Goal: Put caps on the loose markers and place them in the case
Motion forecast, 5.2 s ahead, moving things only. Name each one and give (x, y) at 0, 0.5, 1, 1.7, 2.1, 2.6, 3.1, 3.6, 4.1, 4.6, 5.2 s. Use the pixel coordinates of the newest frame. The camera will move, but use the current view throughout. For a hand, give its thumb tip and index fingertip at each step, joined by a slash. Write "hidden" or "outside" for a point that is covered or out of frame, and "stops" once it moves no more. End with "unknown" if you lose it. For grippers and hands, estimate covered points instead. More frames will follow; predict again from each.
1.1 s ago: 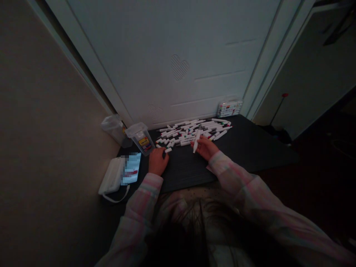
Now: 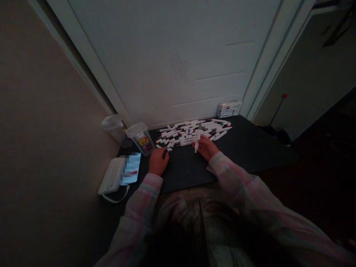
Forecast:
white dual-tip marker: (197, 141) (197, 140) (195, 138) (190, 149) stops
right hand: (197, 141)/(199, 135) (196, 142)/(197, 136) (194, 143)/(193, 137) (192, 152)/(187, 148) stops

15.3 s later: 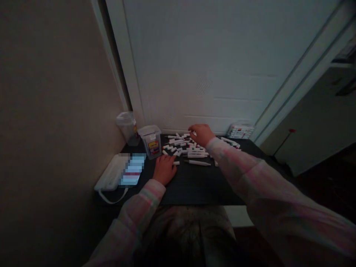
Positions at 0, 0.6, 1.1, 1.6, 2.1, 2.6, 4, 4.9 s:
white dual-tip marker with dark nibs: (175, 137) (176, 138) (173, 131) (191, 139) (239, 143) (282, 151) (216, 168) (216, 169)
white marker cap: (176, 163) (176, 163) (176, 163) (176, 163) (176, 163) (176, 163) (182, 168) (183, 167)
left hand: (175, 165)/(177, 159) (177, 170)/(180, 164) (176, 171)/(179, 165) (177, 170)/(179, 164) (177, 169)/(180, 164) (178, 169)/(180, 164) (180, 169)/(180, 166) (179, 153)/(179, 153)
right hand: (191, 134)/(188, 133) (176, 137)/(177, 136) (172, 133)/(174, 134) (190, 146)/(190, 144) (243, 140)/(231, 145) (290, 139)/(270, 146) (218, 167)/(218, 171) (218, 168)/(218, 172)

